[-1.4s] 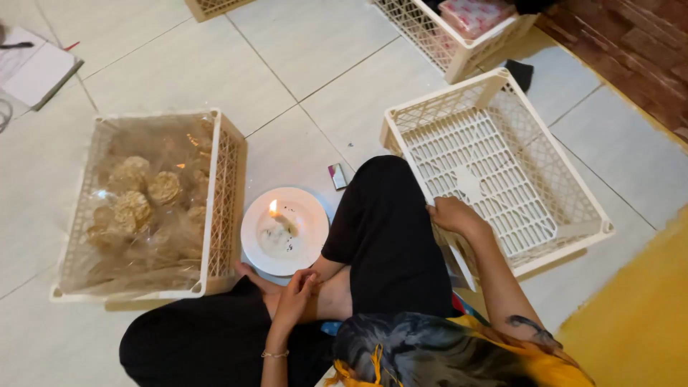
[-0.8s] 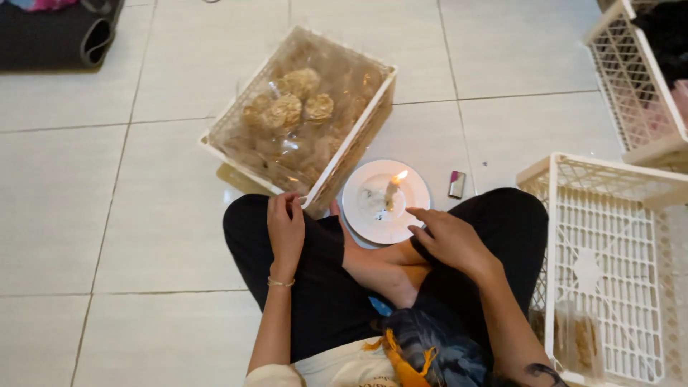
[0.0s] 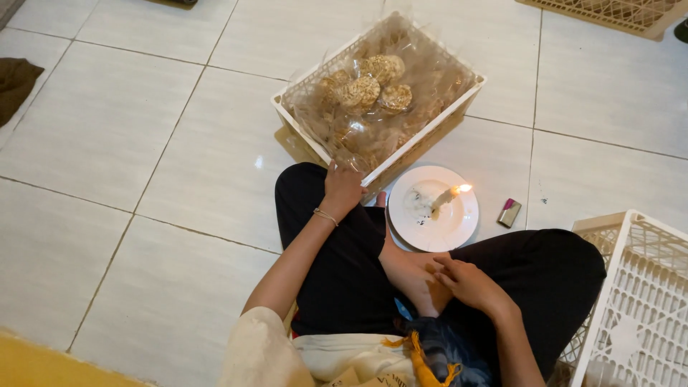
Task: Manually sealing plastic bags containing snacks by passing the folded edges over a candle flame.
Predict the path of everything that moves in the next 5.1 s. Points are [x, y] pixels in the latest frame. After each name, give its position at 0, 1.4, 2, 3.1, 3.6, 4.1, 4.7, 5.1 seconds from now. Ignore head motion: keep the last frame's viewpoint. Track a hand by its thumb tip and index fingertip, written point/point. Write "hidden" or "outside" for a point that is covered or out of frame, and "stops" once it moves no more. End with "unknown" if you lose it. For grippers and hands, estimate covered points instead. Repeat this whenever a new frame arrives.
white plastic crate full of bagged snacks: [376, 102] [246, 139] [221, 237] [207, 243] stops
clear plastic bag of round crackers: [360, 92] [360, 92] [360, 92] [217, 231] [252, 199] [395, 260] [404, 275] [419, 265]
left hand: [367, 192]/[357, 181] [245, 226]/[231, 226] [277, 337]/[277, 327] [196, 201]/[192, 202] [187, 206]/[184, 209] [355, 276]/[340, 273] [403, 281]/[409, 229] [443, 256]/[423, 260]
right hand: [438, 276]/[435, 261] [434, 279]/[432, 269] [423, 270]/[422, 256] [402, 249]/[400, 241] [388, 244]/[383, 233] [372, 284]/[370, 264] [400, 292]/[399, 277] [406, 286]/[408, 271]

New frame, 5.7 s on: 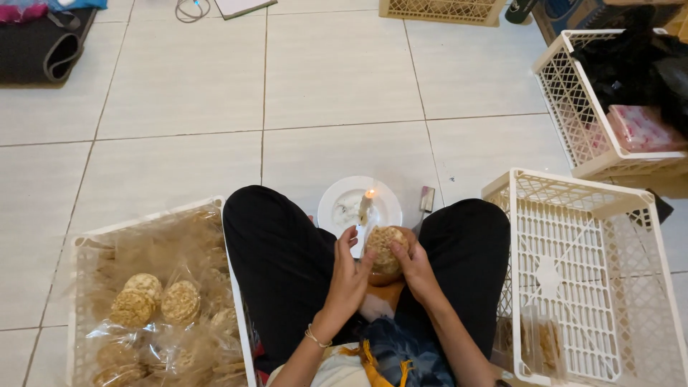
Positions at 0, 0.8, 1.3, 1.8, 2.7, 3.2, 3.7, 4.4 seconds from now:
clear plastic bag of round crackers: [385, 249] [370, 237] [384, 236] [383, 237] [384, 251] [385, 248] [380, 257] [390, 265]
left hand: [374, 250]/[355, 227] [343, 228]/[366, 214] [384, 275]/[371, 222] [386, 266]/[374, 233] [383, 275]/[367, 236] [380, 273]/[368, 247] [378, 278]/[363, 258] [387, 288]/[378, 254]
right hand: [393, 243]/[391, 227] [367, 276]/[382, 214] [383, 275]/[391, 212] [381, 282]/[387, 220] [378, 271]/[382, 225] [381, 263]/[381, 251] [375, 266]/[373, 241] [388, 265]/[385, 244]

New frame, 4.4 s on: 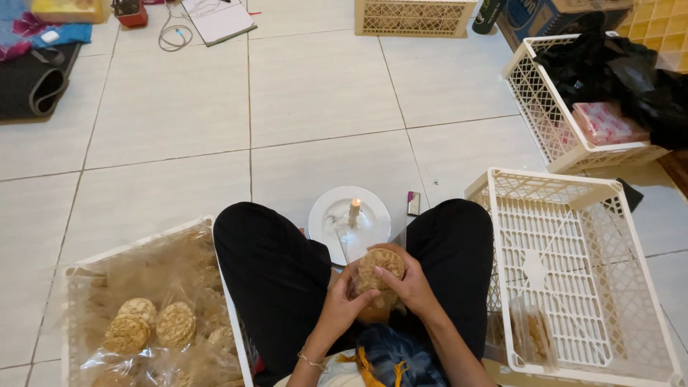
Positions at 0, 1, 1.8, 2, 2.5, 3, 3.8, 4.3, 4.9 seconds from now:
clear plastic bag of round crackers: [380, 274] [395, 297] [361, 334] [358, 335] [364, 321] [368, 311] [369, 314] [371, 308] [373, 303]
left hand: [377, 295]/[367, 263] [387, 320]/[384, 296] [357, 359]/[365, 320] [359, 359]/[367, 326] [366, 346]/[373, 316] [367, 338]/[367, 303] [372, 344]/[368, 304] [372, 332]/[368, 298] [376, 323]/[366, 299]
right hand: [376, 272]/[372, 251] [387, 296]/[388, 264] [354, 351]/[354, 322] [354, 352]/[353, 326] [362, 339]/[362, 310] [365, 326]/[362, 300] [367, 325]/[364, 306] [369, 310]/[367, 298] [379, 296]/[367, 281]

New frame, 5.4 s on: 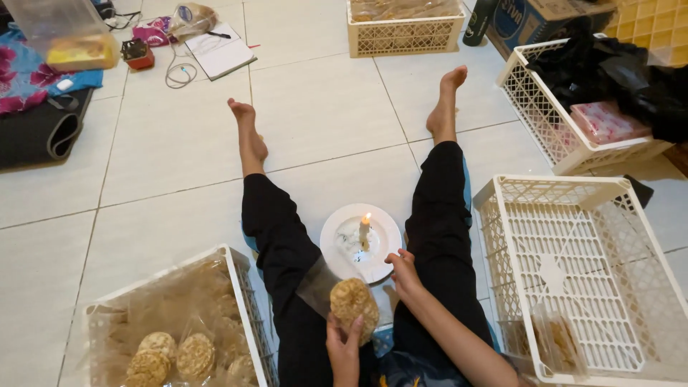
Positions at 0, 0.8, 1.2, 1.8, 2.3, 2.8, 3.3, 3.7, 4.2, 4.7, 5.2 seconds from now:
clear plastic bag of round crackers: [351, 306] [331, 288] [351, 288] [366, 290] [374, 290] [369, 295] [369, 292] [362, 291] [359, 289] [370, 301] [369, 297]
white plate with a lit candle: [361, 244] [356, 246] [355, 258] stops
left hand: [360, 322]/[349, 307] [340, 299]/[332, 290] [357, 301]/[345, 289] [370, 308]/[357, 293] [377, 310]/[361, 287] [382, 310]/[364, 283] [377, 317]/[360, 276] [373, 318]/[369, 289] [365, 312]/[356, 288] [372, 303]/[370, 291] [358, 295]/[358, 285]
right hand: [388, 258]/[397, 248] [395, 259]/[394, 238] [387, 259]/[392, 238] [372, 297]/[368, 268] [367, 313]/[374, 271] [366, 314]/[372, 271] [371, 314]/[366, 272] [367, 315]/[360, 272] [372, 310]/[363, 271] [373, 291]/[372, 288] [377, 282]/[378, 278]

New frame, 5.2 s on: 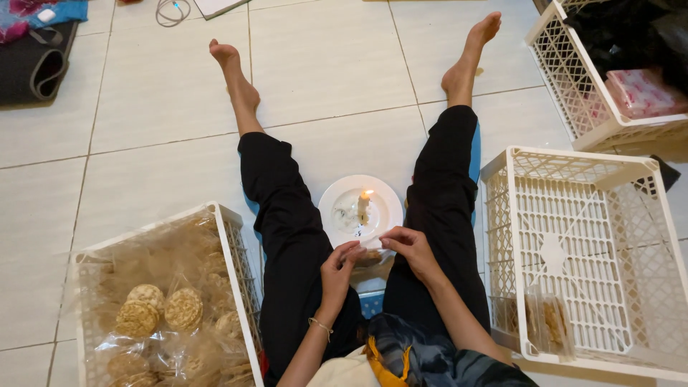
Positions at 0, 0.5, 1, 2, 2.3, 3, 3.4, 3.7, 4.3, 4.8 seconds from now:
clear plastic bag of round crackers: [370, 255] [370, 255] [367, 256] [367, 264] [363, 263] [359, 259] stops
left hand: [359, 252]/[360, 242] [356, 255]/[363, 247] [355, 258]/[352, 247] [343, 250]/[344, 237] [343, 251]/[343, 234] [343, 251]/[343, 239] [339, 250]/[341, 239] [337, 248]/[340, 243] [339, 249]/[337, 238] [338, 248]/[335, 237]
right hand: [380, 241]/[381, 237] [383, 236]/[382, 232] [379, 236]/[374, 237] [384, 229]/[378, 216] [382, 230]/[373, 224] [373, 238]/[368, 219] [378, 234]/[368, 230] [368, 246]/[364, 229] [370, 238]/[368, 231] [371, 238]/[369, 232]

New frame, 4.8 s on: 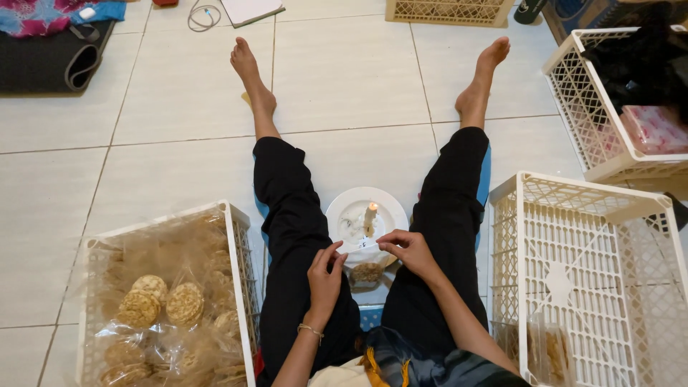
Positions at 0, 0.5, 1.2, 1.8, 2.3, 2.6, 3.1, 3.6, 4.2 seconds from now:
clear plastic bag of round crackers: [365, 268] [375, 269] [377, 267] [386, 245] [389, 234] [386, 244] [386, 244] [364, 220] [376, 238]
left hand: [346, 253]/[344, 243] [371, 247]/[370, 240] [373, 250]/[367, 254] [389, 213]/[390, 223] [389, 213]/[387, 215] [387, 215]/[382, 219] [386, 222]/[380, 227] [359, 204]/[360, 214] [379, 216]/[376, 226]
right hand: [379, 246]/[378, 241] [379, 248]/[377, 243] [381, 246]/[380, 249] [419, 212]/[404, 208] [411, 209]/[401, 216] [411, 214]/[401, 219] [409, 217]/[401, 223] [422, 197]/[405, 196] [397, 218]/[392, 210]

